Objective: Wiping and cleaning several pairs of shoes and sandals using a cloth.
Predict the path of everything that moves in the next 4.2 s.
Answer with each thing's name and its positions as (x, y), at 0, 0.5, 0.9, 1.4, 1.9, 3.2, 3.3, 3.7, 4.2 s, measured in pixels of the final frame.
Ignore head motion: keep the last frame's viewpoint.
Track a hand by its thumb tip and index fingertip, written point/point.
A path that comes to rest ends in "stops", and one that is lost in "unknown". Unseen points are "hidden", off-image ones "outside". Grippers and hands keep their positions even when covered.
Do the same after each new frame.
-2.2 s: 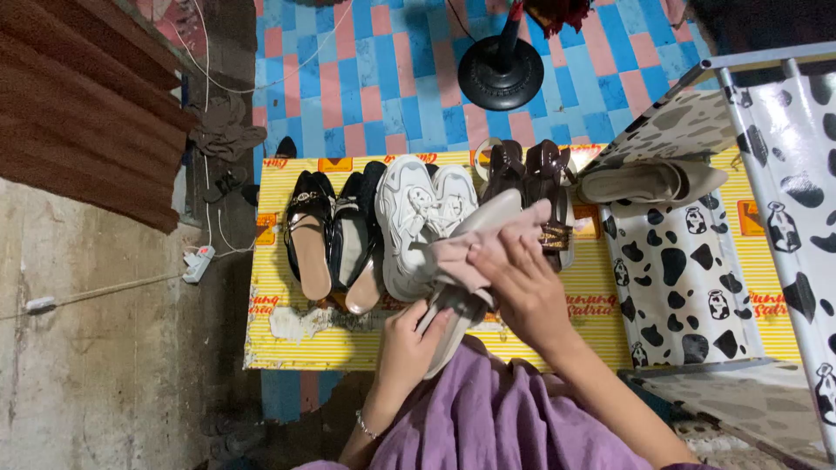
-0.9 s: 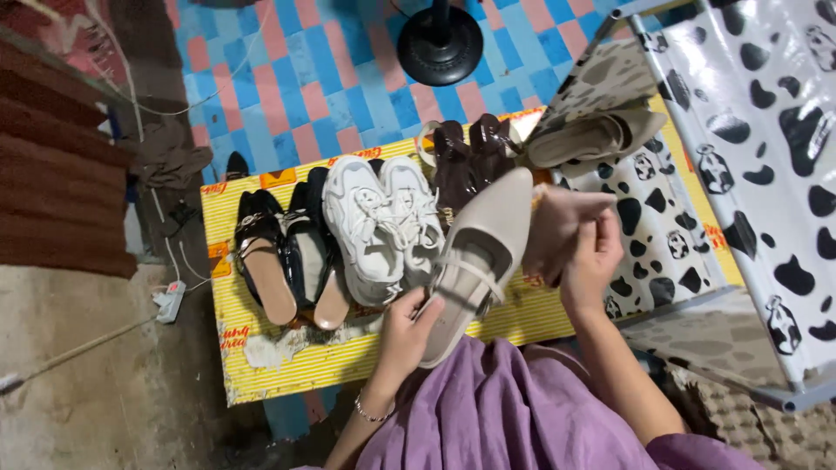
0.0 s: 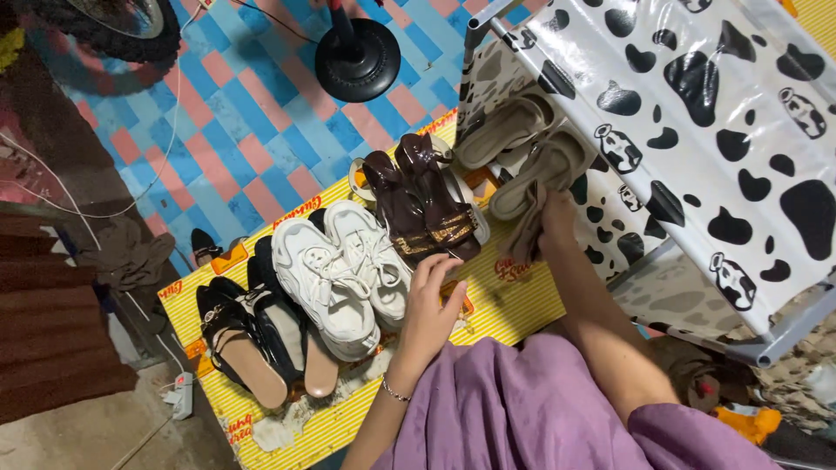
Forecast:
pink cloth: (525, 238) (534, 219) (532, 223) (499, 241) (386, 298) (433, 288) (388, 314) (350, 360) (404, 311)
dark brown sandal with gold straps: (438, 193) (438, 193) (438, 193) (438, 193) (438, 193) (331, 351) (336, 355) (331, 352) (323, 366)
left hand: (463, 284)/(457, 262) (434, 301)/(430, 282) (429, 300)/(425, 282) (417, 305)/(411, 286) (361, 339)/(356, 328) (312, 368)/(293, 338) (318, 368)/(282, 345) (335, 365)/(307, 346) (304, 380)/(270, 353)
right hand: (555, 186)/(542, 190) (554, 165)/(542, 174) (543, 167)/(532, 189) (482, 207)/(498, 203) (379, 292)/(381, 259) (453, 273)/(452, 259) (402, 328)/(370, 321) (388, 365)/(344, 362) (422, 302)/(386, 288)

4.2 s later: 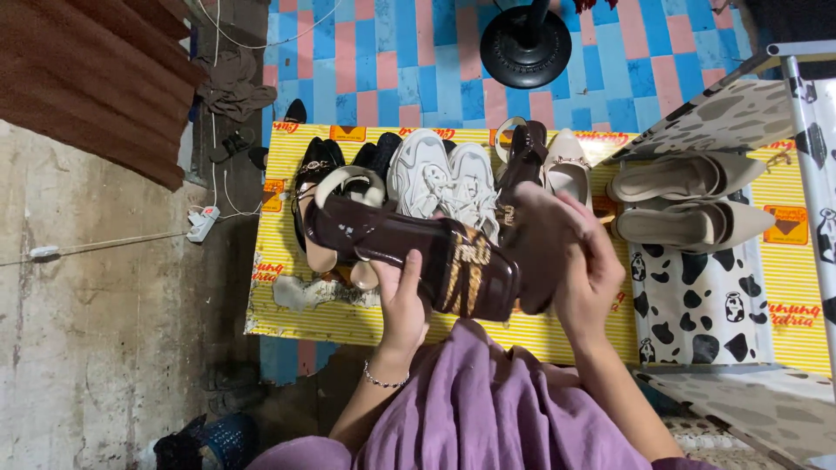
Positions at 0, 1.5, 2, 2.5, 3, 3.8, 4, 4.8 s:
pink cloth: (542, 245) (514, 272) (511, 294) (514, 306) (548, 286) (525, 275) (537, 237) (502, 214)
dark brown sandal with gold straps: (415, 256) (458, 268) (472, 284) (474, 285) (492, 292) (482, 279) (493, 285) (472, 271)
left hand: (418, 250)/(395, 212) (435, 241)/(444, 236) (442, 282)/(472, 291) (466, 293)/(489, 260) (495, 336)/(500, 281) (489, 333)/(486, 314) (506, 335)/(511, 288) (442, 289)/(467, 255)
right hand: (560, 248)/(545, 214) (496, 337)/(461, 311) (505, 354)/(467, 337) (523, 343)/(479, 333) (511, 320)/(489, 303) (515, 309)/(513, 296) (545, 272)/(536, 262) (506, 249)/(484, 237)

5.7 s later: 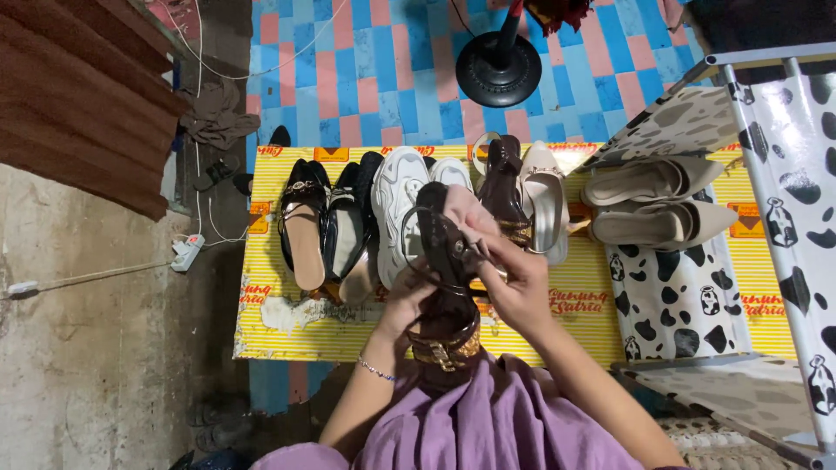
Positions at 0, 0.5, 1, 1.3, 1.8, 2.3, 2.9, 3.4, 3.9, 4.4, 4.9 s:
pink cloth: (470, 219) (479, 247) (460, 255) (483, 239) (521, 308) (488, 299) (470, 319) (487, 309) (512, 301) (507, 289) (488, 305)
left hand: (434, 282)/(439, 257) (433, 266)/(433, 252) (431, 270)/(432, 276) (444, 272)/(444, 253) (422, 270)/(406, 257) (434, 290)/(426, 276) (467, 248)/(451, 246) (448, 257)/(446, 251) (442, 263)/(443, 261) (446, 257)/(449, 259) (452, 253)/(454, 254)
right hand: (482, 262)/(474, 236) (495, 259)/(490, 238) (483, 283)/(467, 263) (503, 273)/(481, 244) (503, 252)/(485, 266) (471, 265)/(467, 266) (457, 286)/(459, 274) (473, 273)/(464, 274) (507, 256)/(501, 256) (497, 239)/(491, 252) (471, 253)/(464, 261)

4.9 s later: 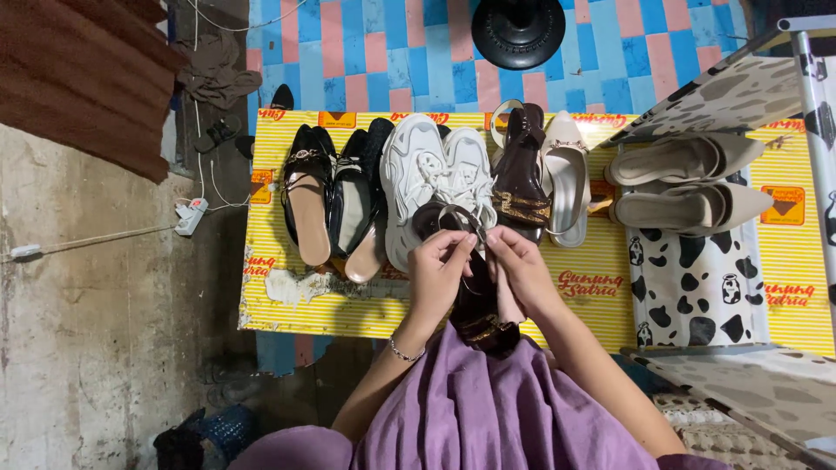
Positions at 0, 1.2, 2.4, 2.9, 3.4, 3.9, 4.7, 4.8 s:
pink cloth: (507, 294) (522, 279) (486, 276) (511, 224) (494, 228) (550, 164) (537, 205) (514, 234)
dark brown sandal with gold straps: (473, 282) (479, 284) (470, 271) (467, 275) (469, 275) (469, 263) (493, 279) (497, 278)
left hand: (473, 239)/(474, 238) (485, 265)/(469, 262) (447, 281)/(444, 278) (455, 294)/(443, 291) (447, 274)/(439, 259) (474, 277)/(461, 265) (492, 310)/(480, 294) (487, 300)/(472, 292)
right hand: (491, 238)/(483, 246) (504, 222)/(497, 226) (483, 253)/(486, 255) (538, 187)/(527, 173) (495, 238)/(479, 215) (536, 151)/(523, 135) (549, 208)/(554, 194) (533, 225)/(536, 206)

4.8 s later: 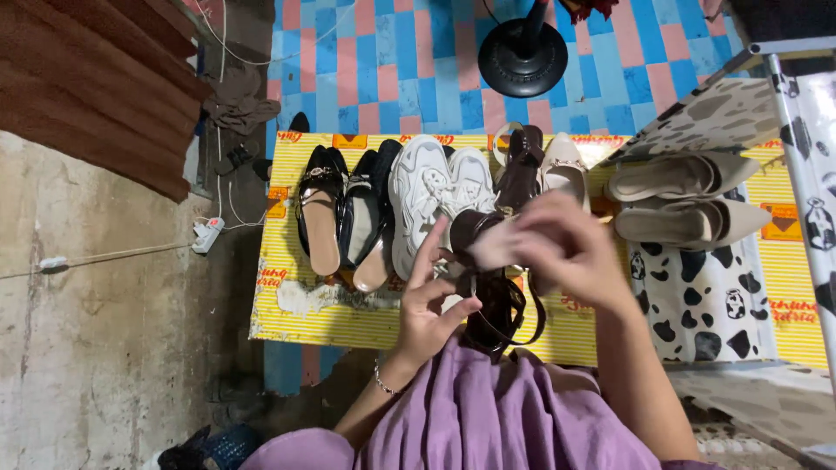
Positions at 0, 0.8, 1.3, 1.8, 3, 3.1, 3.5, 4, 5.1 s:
pink cloth: (503, 243) (508, 286) (514, 211) (509, 230) (570, 272) (587, 241) (525, 239) (500, 240) (543, 246)
dark brown sandal with gold straps: (489, 285) (499, 246) (461, 266) (472, 273) (524, 269) (520, 277) (452, 259) (445, 262) (495, 305)
left hand: (479, 305)/(466, 299) (528, 315)/(473, 228) (462, 266)/(460, 267) (478, 292)/(473, 282) (504, 253)/(502, 254) (496, 259)/(495, 252) (429, 242)/(424, 222) (435, 236)/(446, 224) (479, 271)/(503, 268)
right hand: (521, 234)/(523, 215) (491, 270)/(497, 241) (530, 258)/(524, 216) (520, 263)/(495, 237) (592, 258)/(584, 217) (597, 241)/(594, 194) (540, 246)/(508, 213) (520, 243)/(489, 208) (554, 266)/(522, 252)

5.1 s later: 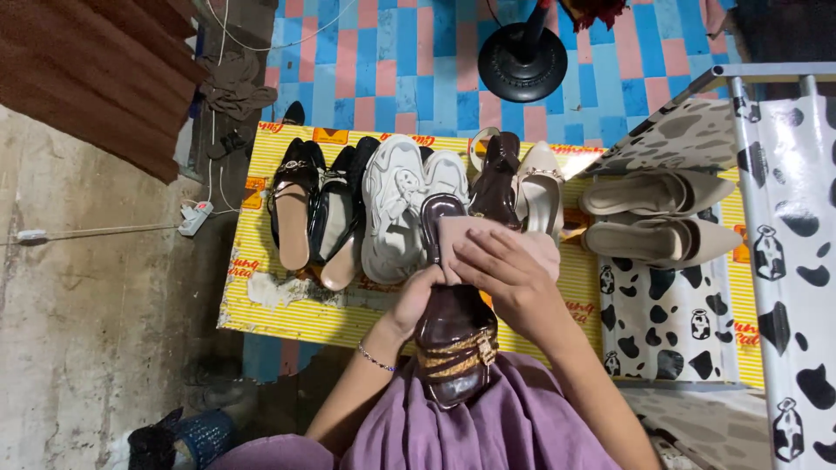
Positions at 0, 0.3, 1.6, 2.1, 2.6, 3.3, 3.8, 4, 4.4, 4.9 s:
pink cloth: (490, 248) (512, 233) (495, 229) (457, 260) (503, 277) (471, 289) (486, 304) (467, 277) (486, 289) (458, 282)
dark brown sandal with gold straps: (452, 303) (442, 296) (445, 290) (436, 272) (440, 254) (422, 260) (421, 270) (402, 242) (414, 256) (415, 264)
left hand: (439, 268)/(465, 266) (438, 276)/(472, 258) (450, 266)/(448, 243) (425, 241)/(395, 218) (426, 253)/(385, 242) (405, 250)/(368, 227) (412, 252)/(362, 227) (379, 234)/(364, 212) (379, 239)/(378, 223) (383, 240)/(375, 220)
right hand: (500, 268)/(467, 252) (555, 250)/(523, 222) (506, 257)/(496, 249) (484, 280)/(465, 257) (465, 313)/(447, 285) (497, 316)/(466, 298) (503, 290)/(476, 284) (455, 317)/(428, 296) (449, 343)/(430, 329) (482, 299)/(453, 281)

